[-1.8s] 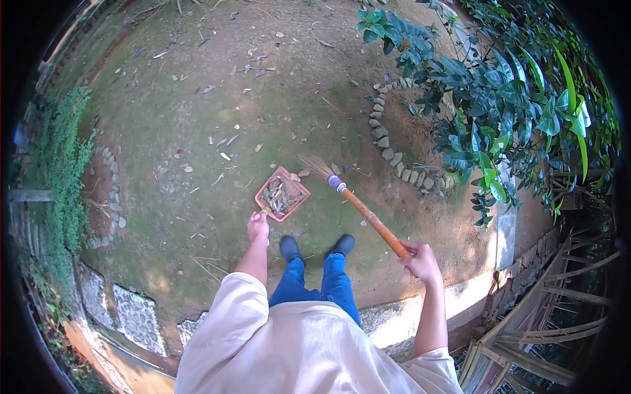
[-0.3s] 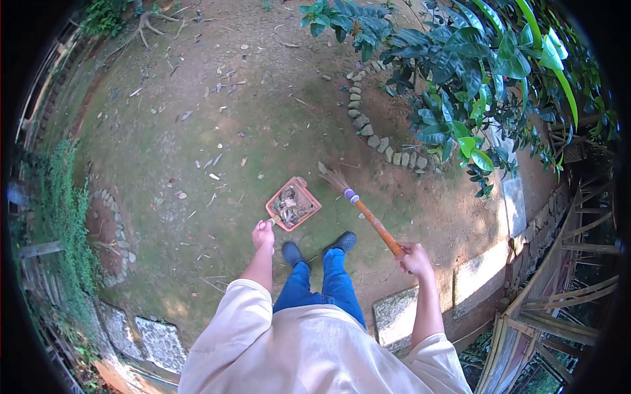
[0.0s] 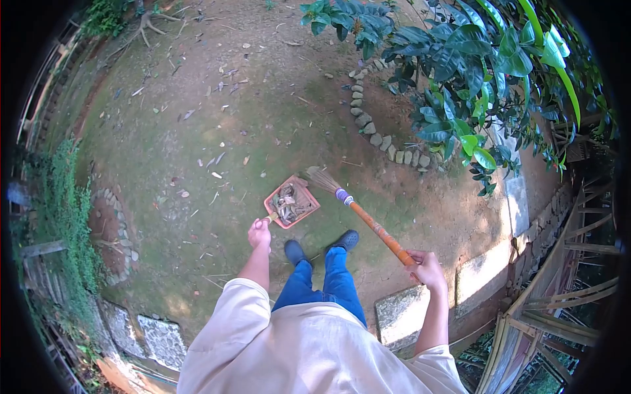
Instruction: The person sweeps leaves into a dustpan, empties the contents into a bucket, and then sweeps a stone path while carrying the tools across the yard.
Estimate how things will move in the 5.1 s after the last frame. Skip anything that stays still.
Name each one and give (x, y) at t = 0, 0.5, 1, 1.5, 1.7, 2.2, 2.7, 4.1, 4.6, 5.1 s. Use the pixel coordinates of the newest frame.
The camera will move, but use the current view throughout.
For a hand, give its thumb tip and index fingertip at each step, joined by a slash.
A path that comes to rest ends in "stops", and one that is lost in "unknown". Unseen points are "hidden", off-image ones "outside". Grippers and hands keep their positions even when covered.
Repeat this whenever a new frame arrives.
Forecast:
orange long-handled dustpan: (291, 202) (276, 206) (276, 209) (274, 209) (272, 209) (271, 211) (269, 212) (264, 215) (281, 209) (282, 208)
bamboo-handled stick broom: (367, 220) (363, 205) (358, 213) (344, 217) (338, 230) (331, 200) (331, 225) (338, 227) (350, 231) (361, 241)
pile of dry leaves: (290, 204) (275, 208) (275, 210) (273, 211) (271, 211) (270, 212) (268, 214) (263, 216) (280, 210) (281, 209)
left hand: (265, 220)/(258, 220) (254, 225)/(248, 226) (252, 229)/(246, 229) (253, 230)/(246, 231) (251, 231)/(246, 231) (249, 231)/(244, 231) (247, 236)/(241, 235) (242, 242)/(237, 239) (257, 230)/(252, 228) (264, 227)/(258, 226)
right hand: (407, 269)/(409, 252) (393, 250)/(392, 237) (403, 266)/(404, 247) (379, 258)/(377, 243) (388, 272)/(386, 254) (369, 240)/(366, 223) (384, 267)/(381, 247) (387, 281)/(388, 260) (383, 274)/(383, 258) (396, 294)/(399, 275)

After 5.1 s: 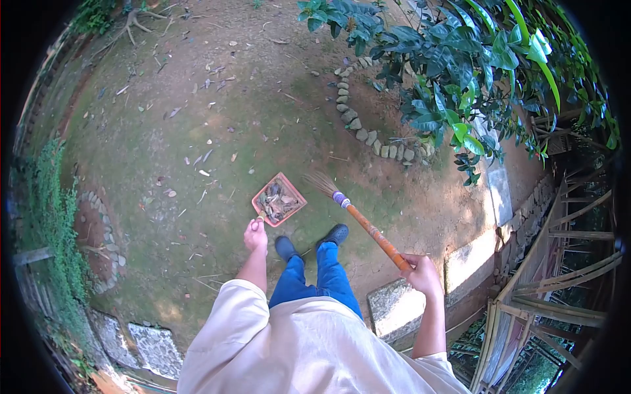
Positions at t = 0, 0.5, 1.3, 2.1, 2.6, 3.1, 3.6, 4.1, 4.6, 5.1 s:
orange long-handled dustpan: (278, 200) (300, 199) (291, 200) (242, 229) (266, 243) (279, 275) (263, 291) (219, 282) (196, 274) (195, 283)
bamboo-handled stick broom: (365, 225) (380, 217) (377, 223) (341, 175) (347, 175) (316, 211) (286, 233) (193, 219) (155, 226) (154, 236)
pile of dry leaves: (277, 201) (298, 200) (291, 202) (243, 230) (267, 244) (280, 276) (263, 293) (220, 282) (196, 274) (196, 283)
left hand: (261, 220)/(253, 220) (281, 215)/(273, 214) (258, 226)/(254, 224) (243, 271)/(239, 271) (270, 291)/(266, 291) (291, 311)/(288, 310) (280, 326)/(279, 322) (242, 318)/(241, 310) (220, 296)/(221, 294) (219, 308)/(223, 309)
right hand: (403, 273)/(403, 256) (399, 264)/(401, 251) (421, 282)/(421, 262) (399, 200)/(393, 184) (403, 191)/(394, 177) (378, 211)/(365, 198) (349, 227)/(333, 212) (235, 200)/(222, 192) (183, 201)/(174, 200) (177, 202)/(173, 194)

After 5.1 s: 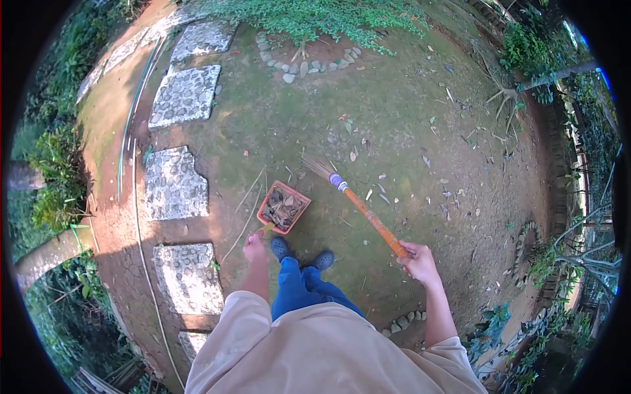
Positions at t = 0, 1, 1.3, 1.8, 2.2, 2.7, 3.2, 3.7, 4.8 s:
orange long-handled dustpan: (283, 208) (270, 208) (264, 206) (261, 206) (248, 204) (244, 203) (251, 206) (245, 205) (341, 155)
bamboo-handled stick broom: (362, 209) (332, 209) (317, 189) (323, 219) (310, 184) (294, 210) (307, 198) (289, 211) (469, 222)
pile of dry leaves: (283, 209) (270, 209) (264, 207) (261, 207) (248, 205) (244, 204) (250, 207) (245, 206) (341, 156)
left hand: (257, 234)/(253, 233) (248, 233)/(244, 234) (247, 231)/(243, 232) (240, 233)/(236, 234) (230, 231)/(227, 231) (228, 227)/(224, 229) (239, 229)/(229, 228) (235, 226)/(227, 222) (292, 146)/(285, 135)
right hand: (399, 261)/(401, 246) (373, 264)/(373, 246) (348, 235)/(348, 218) (372, 268)/(372, 250) (351, 228)/(352, 211) (348, 249)/(347, 232) (352, 253)/(355, 235) (340, 250)/(339, 232) (491, 251)/(492, 246)

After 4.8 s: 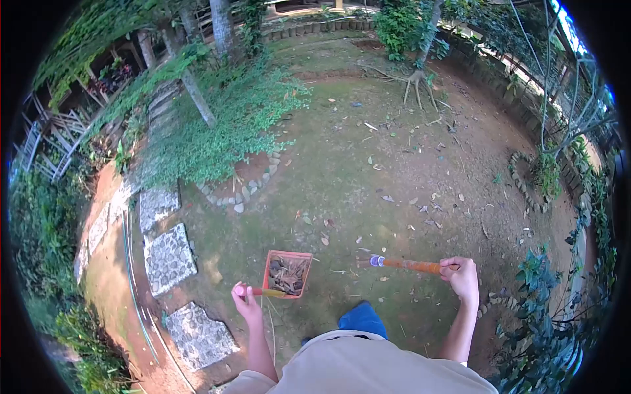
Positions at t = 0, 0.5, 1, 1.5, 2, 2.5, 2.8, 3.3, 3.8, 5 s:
orange long-handled dustpan: (287, 275) (366, 205) (425, 159) (466, 136) (507, 143) (529, 150) (540, 154) (563, 169) (583, 192) (599, 220)
bamboo-handled stick broom: (406, 264) (484, 227) (512, 201) (533, 175) (553, 177) (567, 176) (572, 176) (586, 182) (601, 204) (612, 246)
pile of dry leaves: (287, 276) (365, 206) (424, 160) (466, 136) (506, 143) (529, 150) (539, 154) (563, 169) (583, 192) (599, 220)
left hand: (250, 289)/(241, 285) (322, 202)/(316, 196) (394, 142)/(390, 137) (449, 118)/(446, 114) (493, 120)/(491, 116) (520, 133)/(519, 129) (532, 141)/(531, 137) (557, 156)/(558, 153) (579, 173)/(579, 171) (598, 210)/(598, 208)
right hand: (443, 270)/(442, 264) (490, 232)/(493, 221) (520, 203)/(527, 202) (541, 179)/(547, 181) (557, 179)/(562, 182) (568, 179)/(572, 181) (574, 178)/(577, 180) (587, 185)/(590, 187) (602, 206)/(604, 208) unknown

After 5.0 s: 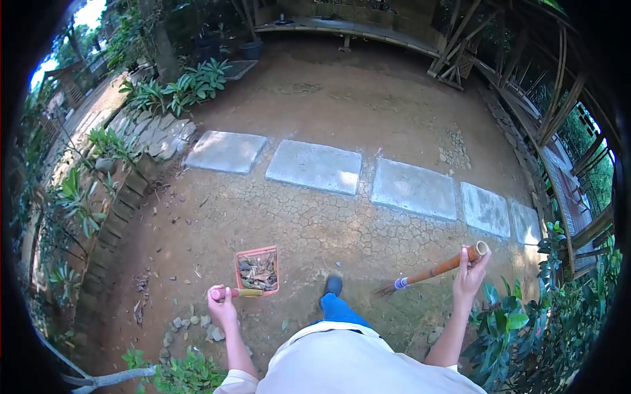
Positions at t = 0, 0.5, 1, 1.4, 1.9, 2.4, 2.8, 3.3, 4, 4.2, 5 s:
orange long-handled dustpan: (257, 272) (270, 173) (260, 125) (264, 91) (273, 66) (269, 53) (267, 45) (267, 37) (259, 28) (257, 25) (252, 18)
bamboo-handled stick broom: (434, 271) (397, 153) (354, 86) (337, 63) (315, 39) (299, 33) (295, 27) (292, 21) (281, 15) (279, 15) (270, 13)
pile of dry leaves: (258, 273) (264, 209) (261, 169) (260, 135) (267, 105) (268, 89) (266, 77) (262, 64) (258, 53) (256, 49) (247, 36)
left hand: (227, 290)/(221, 288) (232, 190)/(228, 191) (242, 130)/(239, 130) (249, 96)/(247, 96) (260, 70)/(256, 69) (262, 56)/(260, 55) (260, 48)/(258, 47) (259, 39)/(257, 37) (254, 30)/(252, 30) (253, 27)/(252, 27) (248, 19)/(248, 19)
right hand: (466, 250)/(475, 245) (419, 138)/(428, 132) (375, 73)/(382, 70) (352, 53)/(357, 50) (320, 36)/(323, 33) (303, 29)/(305, 28) (301, 23)/(303, 22) (297, 18)/(299, 17) (285, 12)/(287, 11) (283, 11)/(285, 10) (273, 11)/(274, 10)

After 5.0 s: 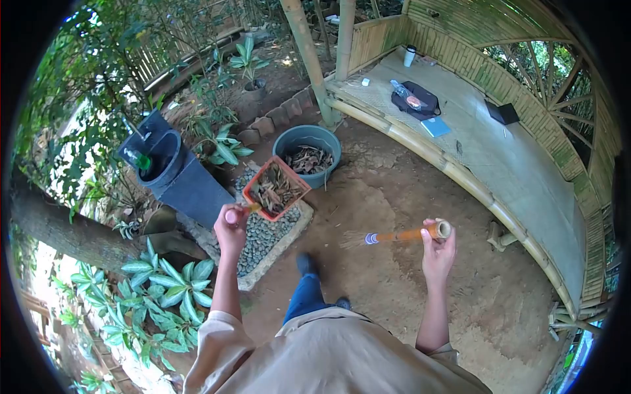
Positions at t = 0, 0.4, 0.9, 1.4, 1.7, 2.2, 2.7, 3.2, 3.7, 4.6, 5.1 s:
orange long-handled dustpan: (275, 188) (278, 119) (281, 87) (293, 94) (298, 92) (309, 85) (348, 94) (411, 188) (453, 324) outside outside
bamboo-handled stick broom: (400, 235) (364, 155) (342, 109) (340, 96) (345, 93) (366, 107) (401, 158) (438, 297) outside outside hidden
pile of dry leaves: (275, 189) (281, 142) (292, 122) (310, 152) (310, 152) (310, 152) (310, 152) (310, 152) hidden hidden hidden
left hand: (246, 213)/(240, 210) (265, 136)/(265, 132) (284, 115)/(286, 112) (291, 132)/(291, 128) (294, 127)/(296, 124) (295, 100)/(294, 94) (329, 111)/(329, 106) (384, 177)/(386, 167) (451, 290)/(460, 285) outside unknown
right hand: (423, 231)/(434, 219) (383, 147)/(392, 140) (351, 107)/(360, 100) (350, 92)/(358, 86) (356, 89)/(364, 84) (377, 102)/(385, 99) (415, 160)/(424, 160) (450, 312)/(458, 321) outside unknown

